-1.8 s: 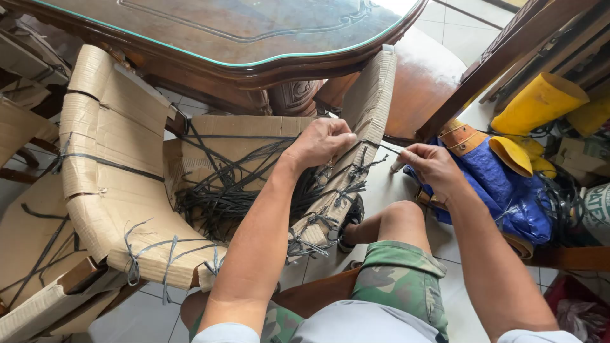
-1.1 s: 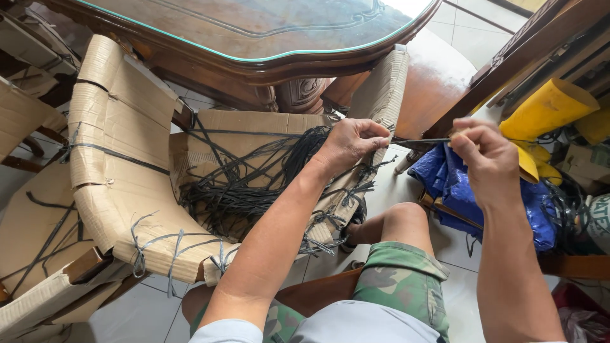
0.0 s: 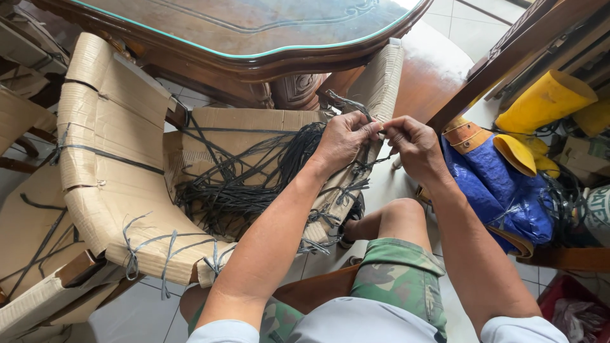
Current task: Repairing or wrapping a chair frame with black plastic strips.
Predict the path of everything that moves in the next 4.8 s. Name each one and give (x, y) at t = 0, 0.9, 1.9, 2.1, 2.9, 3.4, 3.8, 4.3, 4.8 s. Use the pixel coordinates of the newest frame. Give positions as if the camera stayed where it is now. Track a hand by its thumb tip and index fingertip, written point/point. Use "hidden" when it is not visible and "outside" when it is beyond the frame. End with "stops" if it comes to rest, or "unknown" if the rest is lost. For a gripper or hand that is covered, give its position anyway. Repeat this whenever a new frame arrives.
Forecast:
black plastic strip: (376, 124) (376, 122) (379, 135) (377, 131) (377, 140) (378, 134) stops
black plastic strip: hidden hidden hidden hidden hidden hidden hidden (285, 147) (292, 108)
left hand: (380, 126)/(379, 128) (371, 125)/(364, 110) (377, 142)/(372, 135) (377, 139)/(369, 133) (363, 145)/(355, 146) (288, 104)/(295, 125) (276, 155)/(274, 157) (281, 161)/(278, 164) (273, 110)/(276, 115)
right hand: (385, 129)/(382, 127) (375, 129)/(381, 126) (382, 125)/(380, 136) (377, 131)/(379, 134) (391, 135)/(391, 140) (374, 71)/(365, 78) (362, 70)/(362, 76) (358, 78)/(359, 80) (362, 78)/(365, 81)

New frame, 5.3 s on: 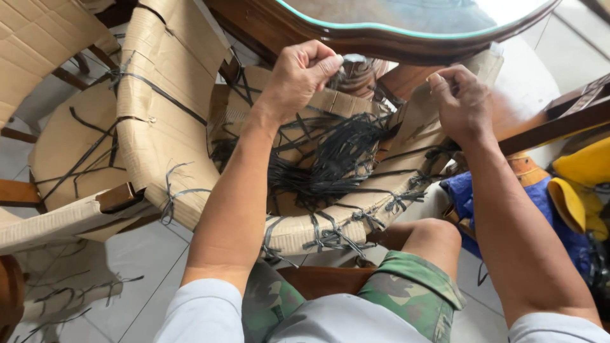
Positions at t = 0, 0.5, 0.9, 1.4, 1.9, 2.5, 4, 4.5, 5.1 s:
black plastic strip: (351, 65) (353, 92) (354, 61) (349, 106) (341, 80) (311, 52) (460, 159) (419, 154) (433, 202)
left hand: (339, 63)/(341, 67) (339, 90)/(337, 92) (306, 77)/(305, 89) (339, 104)/(334, 115) (309, 65)/(304, 82) (251, 32)/(252, 35) (354, 118)/(346, 128) (366, 128)/(357, 132) (440, 195)/(423, 198)
right hand: (435, 79)/(434, 84) (370, 101)/(365, 107) (397, 78)/(408, 59) (369, 102)/(379, 50) (381, 83)/(376, 94) (389, 83)/(380, 90) (601, 180)/(597, 181) (482, 217)/(494, 218) (428, 213)/(417, 206)

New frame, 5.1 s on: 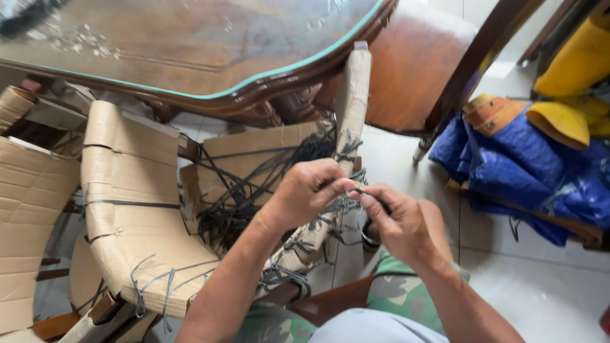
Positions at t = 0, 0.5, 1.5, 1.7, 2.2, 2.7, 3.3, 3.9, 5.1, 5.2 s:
black plastic strip: (357, 191) (361, 172) (349, 162) (343, 154) (356, 141) (341, 117) (345, 111) (348, 114) (336, 126) (336, 125)
left hand: (352, 185)/(343, 192) (298, 137)/(298, 154) (302, 135)/(306, 144) (286, 105)/(293, 113) (348, 115)/(348, 124) (347, 123)/(354, 136) (340, 113)/(346, 122) (342, 116)/(344, 123) (335, 113)/(342, 128) (336, 112)/(341, 127)
right hand: (362, 200)/(352, 197) (425, 163)/(415, 163) (370, 171)/(366, 179) (392, 161)/(389, 172) (377, 128)/(381, 140) (344, 111)/(348, 107) (362, 91)/(364, 94) (399, 75)/(399, 74) (334, 127)/(342, 127) (335, 126)/(346, 129)

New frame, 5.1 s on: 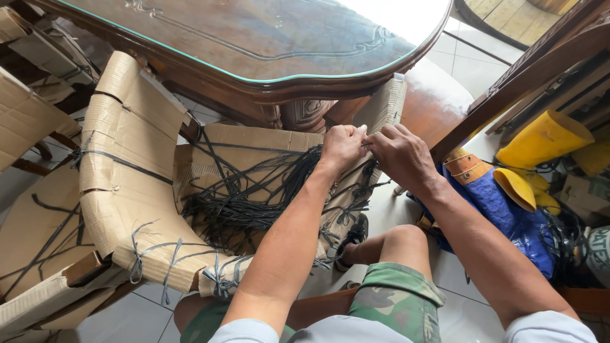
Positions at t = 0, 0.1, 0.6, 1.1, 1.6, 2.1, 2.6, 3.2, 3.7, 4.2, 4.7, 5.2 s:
black plastic strip: (366, 142) (365, 142) (371, 139) (377, 143) (381, 149) (393, 154) (407, 150) (395, 137) (386, 133) (388, 137) (382, 140) (382, 147)
left hand: (364, 131)/(366, 146) (365, 130)/(366, 145) (371, 126)/(366, 145) (367, 137)/(364, 158) (367, 147)/(361, 156) (383, 142)/(380, 155) (395, 160)/(397, 154) (396, 151)/(396, 150) (395, 142)/(390, 141) (380, 147)/(377, 123) (378, 145)/(379, 125) (380, 144)/(384, 131)
right hand: (368, 142)/(374, 144) (369, 142)/(377, 147) (375, 144)/(373, 148) (372, 144)/(370, 147) (392, 148)/(388, 149) (418, 176)/(414, 183) (420, 144)/(417, 151) (398, 141)/(392, 140) (387, 146)/(388, 144) (386, 138)/(392, 139) (386, 139)/(384, 136) (386, 142)/(386, 147)

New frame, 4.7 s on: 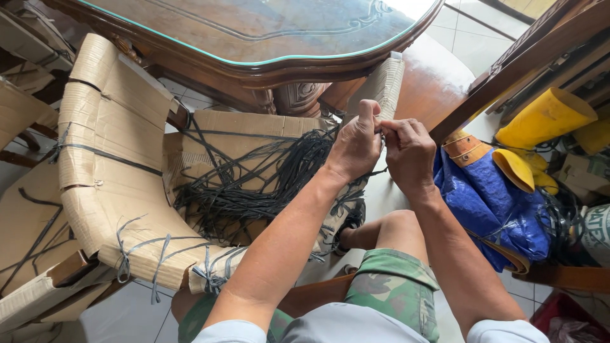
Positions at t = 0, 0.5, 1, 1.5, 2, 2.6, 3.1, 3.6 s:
black plastic strip: (380, 130) (380, 136) (385, 136) (385, 135) (382, 134) (383, 137) stops
left hand: (375, 133)/(377, 111) (377, 132)/(382, 118) (379, 134)/(377, 134) (376, 137)/(373, 134) (365, 135)/(363, 134) (366, 141)/(362, 142) (356, 117)/(364, 107) (339, 124)/(350, 98)
right hand: (384, 126)/(382, 123) (384, 130)/(384, 135) (386, 125)/(386, 135) (383, 125)/(384, 133) (391, 125)/(390, 134) (399, 134)/(394, 143) (394, 219)/(409, 201) (398, 215)/(407, 202)

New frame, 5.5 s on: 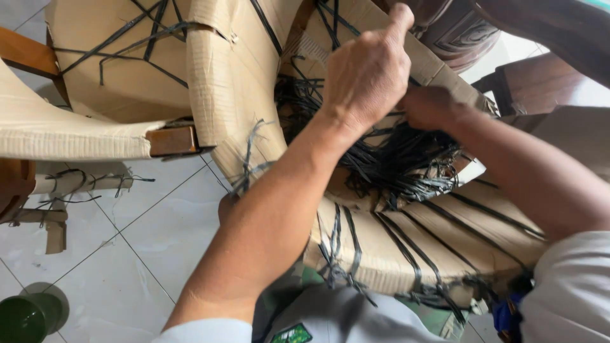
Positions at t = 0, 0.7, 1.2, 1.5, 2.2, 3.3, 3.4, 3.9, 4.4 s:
black plastic strip: (400, 112) (437, 70) outside outside outside (434, 66) (434, 72) (440, 66) (445, 71)
left hand: (400, 40)/(411, 19) (445, 69)/(438, 53) outside/(387, 18) outside outside (449, 83)/(446, 67) (453, 87)/(451, 70) (447, 74)/(445, 68) (452, 81)/(448, 80)
right hand: (436, 83)/(406, 81) (448, 84)/(431, 79) (498, 23)/(482, 42) (520, 12)/(506, 34) (573, 5)/(570, 11) (462, 49)/(455, 74) (461, 46)/(457, 86) (457, 62)/(454, 67) (469, 45)/(452, 69)

